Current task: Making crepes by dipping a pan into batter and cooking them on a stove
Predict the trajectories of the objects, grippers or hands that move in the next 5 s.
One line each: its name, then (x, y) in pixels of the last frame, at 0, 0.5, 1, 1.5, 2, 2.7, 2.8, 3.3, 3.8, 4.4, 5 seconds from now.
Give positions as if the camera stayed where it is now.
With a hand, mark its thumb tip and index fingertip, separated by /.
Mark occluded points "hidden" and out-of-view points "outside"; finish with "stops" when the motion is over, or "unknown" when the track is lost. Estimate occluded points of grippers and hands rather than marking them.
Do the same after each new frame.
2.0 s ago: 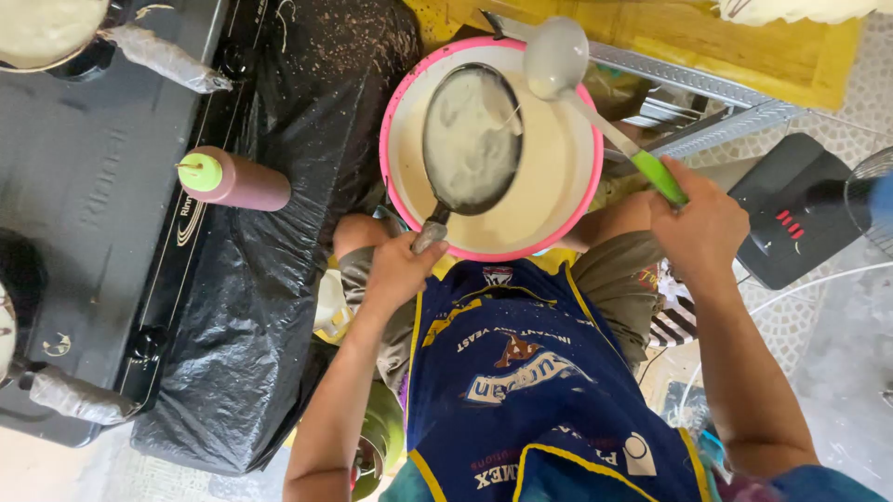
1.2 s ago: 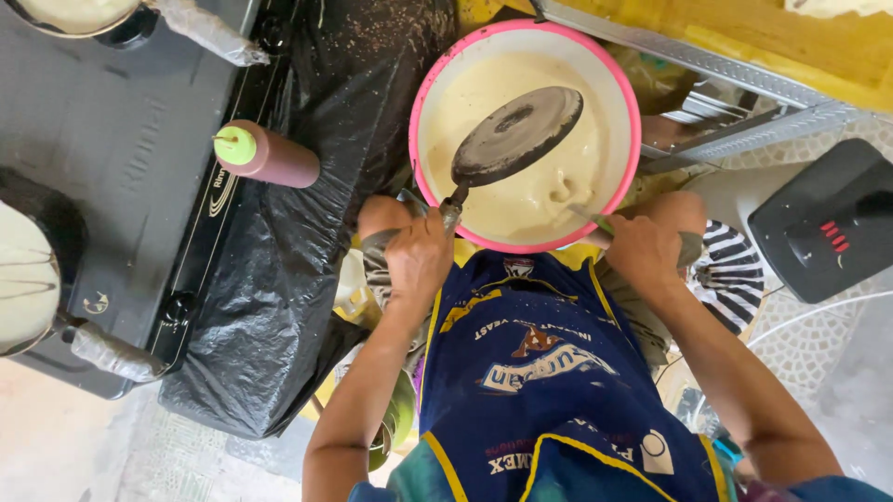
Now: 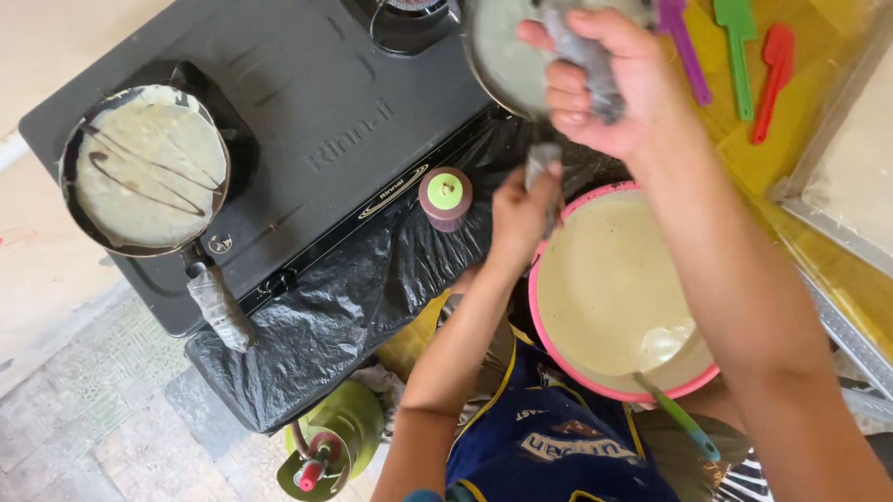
black crepe pan with wrapped handle: (519, 53) outside (390, 4) stops
black crepe pan with wrapped handle: (623, 95) (863, 177) outside outside outside (381, 167) (248, 207) (508, 271) (674, 347) (418, 205) (524, 209)
chocolate squeeze bottle with green cap: (446, 199) (446, 199) (446, 199) (446, 199) (446, 199) (446, 199) (446, 199) (641, 323) (758, 428) (592, 210) (535, 195)
crepe with chocolate stripes: (624, 98) (845, 177) outside stops
left hand: (556, 167)/(553, 184) (470, 61)/(484, 78) (506, 107)/(517, 123) (520, 246)/(544, 252) (545, 275)/(563, 279) (502, 370)/(495, 342) (398, 395)/(387, 378) (482, 383)/(464, 407) (588, 412)/(572, 430) (432, 383)/(435, 405) (498, 373)/(501, 380)
right hand: (564, 24)/(524, 37) outside/(825, 307) outside outside outside (518, 279)/(500, 308) (467, 261)/(507, 205) (601, 317)/(630, 264) (704, 426)/(744, 403) (564, 222)/(620, 170) (749, 143)/(788, 97)

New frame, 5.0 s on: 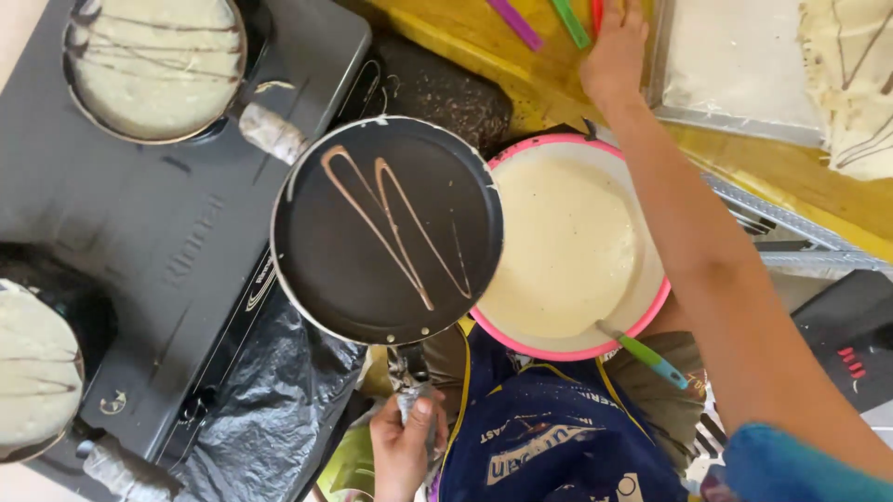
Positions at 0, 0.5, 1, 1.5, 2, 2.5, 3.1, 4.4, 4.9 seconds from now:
black crepe pan with wrapped handle: (388, 230) (472, 185) (736, 312) (823, 406) (826, 404) (816, 412) (825, 414) (855, 424) (840, 403)
chocolate squeeze bottle with green cap: (397, 212) (363, 215) stops
green spatula: (569, 22) (594, 6) (776, 376) (767, 459) (817, 451) (883, 426) outside (878, 423) (878, 450)
left hand: (425, 403)/(439, 402) (486, 329)/(494, 348) (652, 385)/(631, 408) (733, 439)/(703, 461) (720, 444)/(687, 459) (713, 458)/(678, 464) (726, 462)/(686, 466) (750, 479)/(703, 477) (732, 465)/(688, 467)
right hand: (600, 57)/outside (582, 25)/outside (776, 434)/(785, 421) (731, 486)/(744, 485) (769, 477)/(773, 468) (840, 482)/(828, 474) outside/(844, 501) (842, 479)/(831, 474) (843, 501)/(849, 497)

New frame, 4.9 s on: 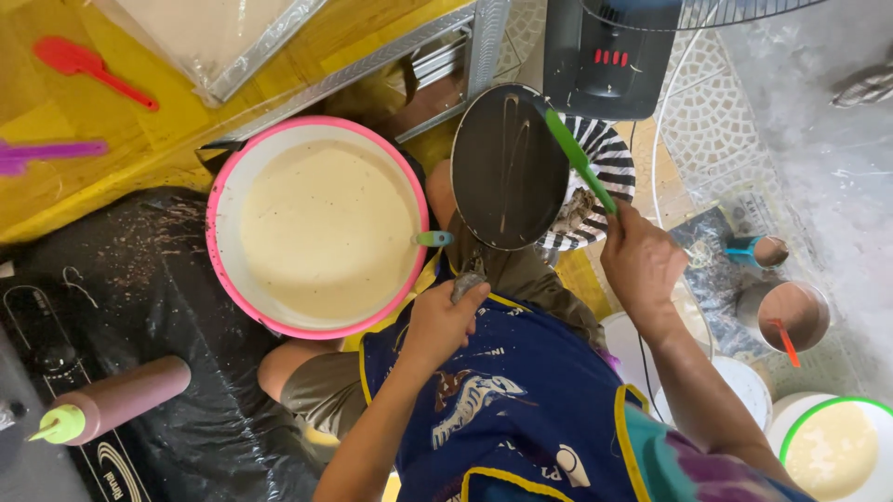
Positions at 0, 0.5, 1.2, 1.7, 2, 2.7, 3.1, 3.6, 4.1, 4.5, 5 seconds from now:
black crepe pan with wrapped handle: (509, 167) (537, 189) (519, 190) (516, 195) (543, 198) (562, 193) (251, 242) (210, 308) (258, 284) (248, 262) (201, 283)
ladle with green handle: (431, 238) (431, 238) (431, 238) (431, 238) (431, 238) (431, 238) (431, 238) (431, 238) (364, 213) (359, 207) (262, 231)
green spatula: (579, 162) (603, 146) (618, 136) (637, 188) (564, 106) (654, 117) (358, 90) hidden hidden hidden hidden
left hand: (489, 288)/(474, 318) (500, 301)/(484, 329) (476, 295)/(470, 321) (456, 293)/(458, 324) (459, 294)/(462, 329) (466, 294)/(470, 330) (319, 403)/(340, 375) (310, 402)/(319, 424) (319, 373)/(328, 395) (292, 351)/(284, 372) (259, 349)/(286, 360)
right hand: (609, 215)/(614, 206) (639, 198)/(638, 175) (661, 185)/(656, 171) (641, 195)/(641, 185) (645, 183)/(650, 184) (689, 168)/(688, 166) (407, 114)/(404, 95) (252, 148)/(251, 126) (406, 195)/(409, 199) (435, 173)/(404, 155) (364, 198)/(311, 196)

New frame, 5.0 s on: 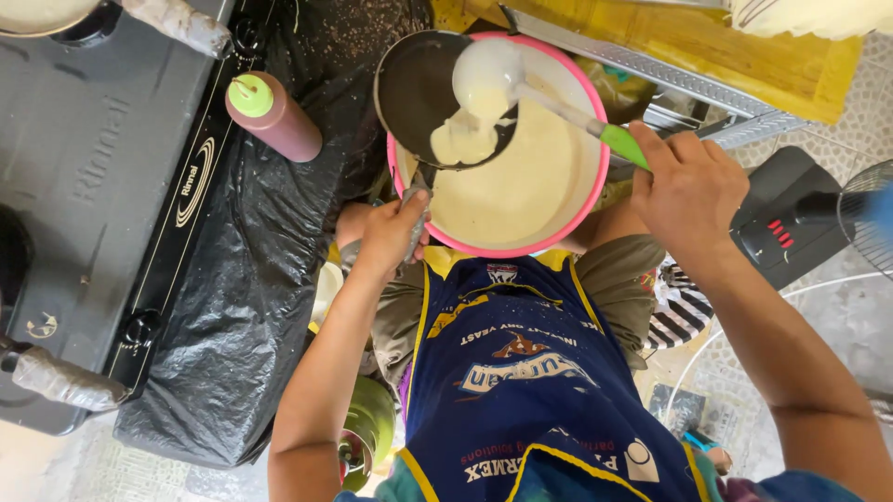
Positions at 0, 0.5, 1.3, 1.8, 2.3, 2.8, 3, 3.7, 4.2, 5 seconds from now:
black crepe pan with wrapped handle: (441, 100) (466, 79) (547, 133) (553, 132) (511, 118) (510, 138) (509, 147) (491, 137) (486, 118) outside
black crepe pan with wrapped handle: outside outside outside outside outside outside outside outside outside (200, 73)
ladle with green handle: (565, 112) (565, 133) (620, 122) (636, 122) (612, 170) (597, 181) (573, 205) (565, 232) (586, 233) (586, 233)
crepe with chocolate stripes: outside outside outside outside outside outside outside outside outside (195, 83)
left hand: (425, 192)/(427, 220) (473, 210)/(479, 225) (492, 239)/(488, 252) (498, 242)/(492, 259) (476, 228)/(472, 248) (439, 228)/(405, 241) (428, 228)/(406, 223) (428, 238)/(415, 238) (384, 236)/(386, 236) (40, 356)/(87, 343)
right hand: (661, 163)/(634, 124) (665, 191)/(642, 153) (684, 196)/(688, 154) (698, 199)/(708, 158) (684, 232)/(688, 196) (659, 234)/(654, 205) (627, 241)/(608, 224) (565, 230)/(592, 226) (49, 361)/(76, 368) (408, 203)/(347, 196)

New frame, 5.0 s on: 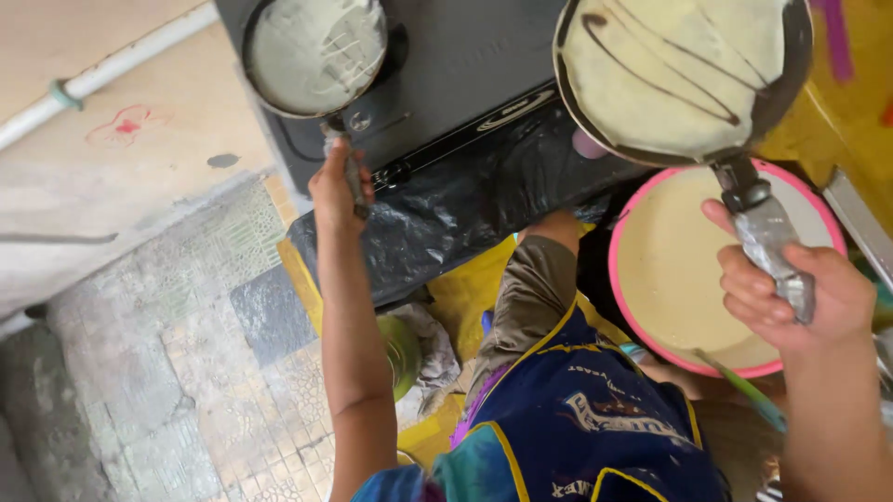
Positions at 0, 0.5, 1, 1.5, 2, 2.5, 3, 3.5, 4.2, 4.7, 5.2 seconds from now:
black crepe pan with wrapped handle: (315, 47) (318, 59) (321, 70) (324, 80) stops
black crepe pan with wrapped handle: (681, 59) outside outside (683, 69) (431, 149) (705, 275) (741, 285) (678, 231) (593, 178) (682, 232) (717, 226)
ladle with green handle: (742, 386) (742, 386) (742, 386) (742, 386) (742, 386) (742, 386) (742, 386) (742, 386) (779, 363) (808, 344) (848, 345)
chocolate squeeze bottle with green cap: (589, 145) (589, 145) (589, 145) (602, 131) (616, 116) (792, 354) (853, 414) (776, 250) (650, 179) (576, 137) (576, 137)
crepe with chocolate stripes: (677, 63) outside outside outside outside outside outside hidden hidden hidden hidden
right hand: (788, 256)/(710, 213) outside outside (749, 281)/(695, 280) (587, 118)/(642, 90) (725, 347)/(776, 327) (785, 386)/(814, 366) (728, 236)/(780, 213) (648, 282)/(667, 267) (838, 388)/(833, 391) outside

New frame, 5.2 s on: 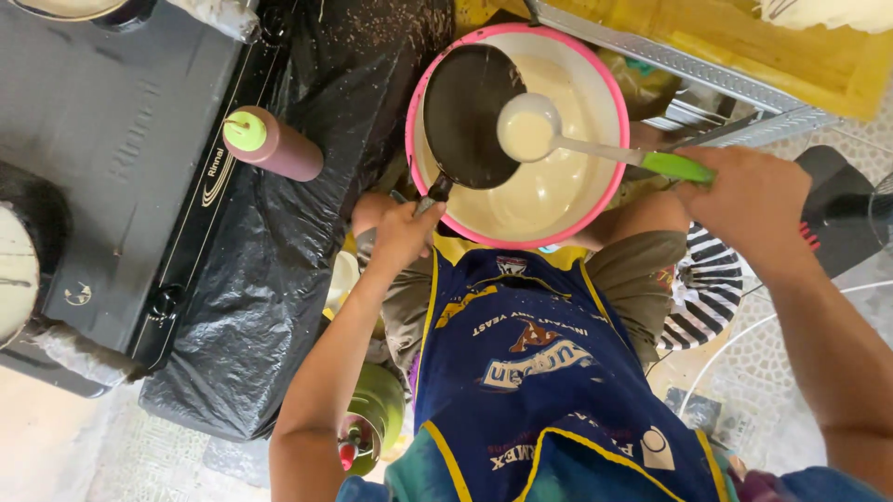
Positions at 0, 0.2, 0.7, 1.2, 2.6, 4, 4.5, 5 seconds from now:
black crepe pan with wrapped handle: (70, 7) (70, 7) (70, 7) (70, 7) (70, 7) (70, 7) (70, 7) outside
black crepe pan with wrapped handle: (472, 116) (486, 112) (463, 115) (535, 111) (565, 137) (526, 151) (485, 116) (422, 27)
ladle with green handle: (603, 151) (559, 129) (541, 80) (568, 135) (625, 100) (586, 195) (580, 219) (517, 197)
left hand: (443, 203)/(427, 231) (449, 195)/(442, 219) (449, 224)/(463, 243) (495, 192)/(497, 223) (510, 253)/(505, 269) (441, 237)/(427, 235) (460, 235)/(444, 247) (430, 166)/(438, 184)
right hand: (691, 179)/(679, 149) (646, 176)/(638, 140) (636, 145)/(625, 107) (654, 194)/(644, 158) (699, 185)/(696, 145) (642, 222)/(621, 206) (596, 237)/(593, 212) outside/(176, 22)

